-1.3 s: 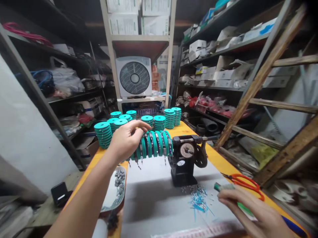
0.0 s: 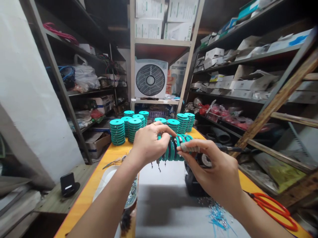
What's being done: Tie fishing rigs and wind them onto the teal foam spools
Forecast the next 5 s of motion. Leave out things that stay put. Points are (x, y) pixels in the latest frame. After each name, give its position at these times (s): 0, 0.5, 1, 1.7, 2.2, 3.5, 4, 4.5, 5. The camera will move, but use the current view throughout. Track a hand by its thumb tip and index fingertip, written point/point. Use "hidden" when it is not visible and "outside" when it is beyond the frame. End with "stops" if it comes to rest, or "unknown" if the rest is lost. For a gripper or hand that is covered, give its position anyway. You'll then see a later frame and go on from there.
left hand: (166, 134)/(176, 137) (165, 134)/(175, 137) (165, 134)/(175, 138) (165, 134)/(175, 137) (164, 134)/(174, 138) (160, 139)/(171, 136) stops
right hand: (185, 153)/(187, 147) (185, 156)/(189, 154) (186, 157)/(192, 161) (185, 154)/(186, 152) (179, 151)/(184, 152) (208, 166)/(208, 163) (185, 152)/(186, 149) (182, 154)/(182, 150) (180, 159)/(178, 159)

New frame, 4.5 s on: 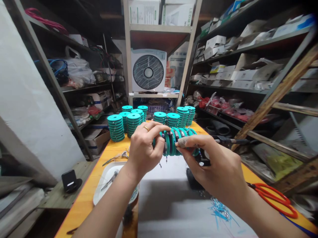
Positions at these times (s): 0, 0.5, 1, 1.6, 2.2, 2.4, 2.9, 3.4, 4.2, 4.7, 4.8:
left hand: (159, 135)/(170, 131) (159, 136)/(171, 132) (159, 136)/(170, 131) (160, 136)/(172, 132) (162, 137)/(174, 131) (164, 139)/(176, 130) (180, 141)/(186, 130) (176, 133)/(182, 131) stops
right hand: (184, 149)/(185, 145) (182, 154)/(181, 155) (186, 162)/(174, 152) (230, 174)/(220, 161) (251, 206)/(240, 200) (238, 200)/(235, 202) (246, 172)/(247, 167) (197, 147)/(204, 141) (198, 150)/(198, 148) (197, 161)/(189, 150) (197, 163)/(189, 152)

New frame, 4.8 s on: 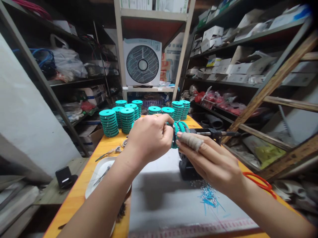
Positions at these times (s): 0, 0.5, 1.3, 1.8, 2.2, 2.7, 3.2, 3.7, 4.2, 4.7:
row of teal foam spools on a spindle: (164, 135) (164, 135) (162, 136) (161, 135) stops
left hand: (165, 127)/(174, 126) (166, 125)/(175, 123) (132, 149)/(141, 119) (143, 152)/(152, 119) (148, 153)/(155, 125) stops
right hand: (187, 155)/(178, 145) (197, 159)/(189, 146) (226, 191)/(226, 195) (196, 147)/(197, 140) (170, 147)/(167, 142) (164, 144)/(164, 139) (164, 146)/(159, 146) (165, 152)/(156, 154) (169, 157)/(156, 151) (171, 159)/(159, 149)

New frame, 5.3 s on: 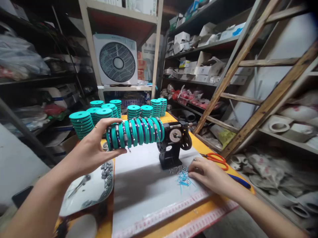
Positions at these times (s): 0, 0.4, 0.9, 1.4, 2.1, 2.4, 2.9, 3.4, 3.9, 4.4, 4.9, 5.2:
left hand: (125, 147)/(123, 121) (125, 148)/(122, 120) (124, 145)/(122, 119) (125, 145)/(123, 118) (161, 142)/(159, 113) (160, 141)/(159, 118) (160, 141)/(158, 116) (160, 140)/(157, 118) (160, 140)/(157, 119) (159, 141)/(158, 119) (141, 147)/(143, 115) (114, 155)/(114, 121)
right hand: (190, 173)/(191, 174) (189, 170)/(189, 173) (190, 172)/(190, 175) (191, 171)/(193, 174) (180, 131)/(180, 127) (174, 130)/(175, 125) (173, 130)/(173, 129) (171, 136)/(167, 135) (164, 132)/(167, 133) (183, 157)/(180, 159) (191, 167)/(188, 169) (192, 166)/(190, 170)

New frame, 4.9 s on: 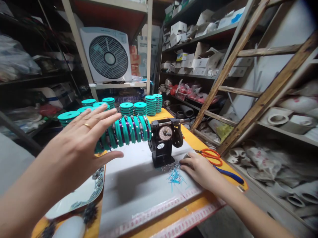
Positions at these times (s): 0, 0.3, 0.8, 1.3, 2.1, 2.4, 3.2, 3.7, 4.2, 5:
row of teal foam spools on a spindle: (122, 132) (119, 133) (119, 133) (117, 133) (114, 134) (113, 134) (114, 134) (118, 133) stops
left hand: (122, 149)/(122, 115) (94, 157)/(90, 122) (100, 153)/(95, 120) (97, 150)/(99, 122) (98, 154)/(97, 123) (98, 154)/(96, 123) (98, 153)/(98, 125) (101, 153)/(97, 122) (101, 149)/(97, 122) (99, 152)/(93, 121)
right hand: (183, 164)/(180, 167) (183, 164)/(182, 167) (176, 162)/(173, 159) (127, 118)/(122, 120) (101, 136)/(96, 138) (107, 141)/(99, 143) (109, 153)/(96, 145) (172, 177)/(172, 180) (163, 171)/(162, 175) (164, 172)/(163, 176)

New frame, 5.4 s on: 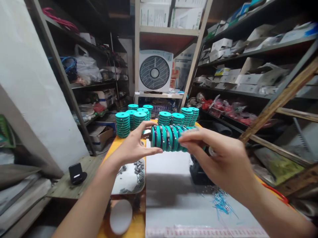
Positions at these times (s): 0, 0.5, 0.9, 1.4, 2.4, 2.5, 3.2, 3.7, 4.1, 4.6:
row of teal foam spools on a spindle: (176, 138) (174, 139) (174, 138) (173, 138) (179, 138) (180, 137) (183, 137) stops
left hand: (163, 150)/(159, 125) (162, 151)/(157, 126) (162, 151)/(158, 126) (161, 152)/(157, 126) (164, 151)/(160, 120) (171, 155)/(169, 118) (194, 147)/(195, 126) (194, 145)/(195, 125) stops
right hand: (188, 143)/(184, 143) (161, 131)/(159, 133) (160, 135)/(158, 136) (160, 136)/(158, 137) (192, 197)/(178, 188) (226, 207)/(208, 197) (234, 192)/(234, 193) (237, 193)/(232, 196) (241, 196)/(240, 200) (242, 196)/(239, 200)

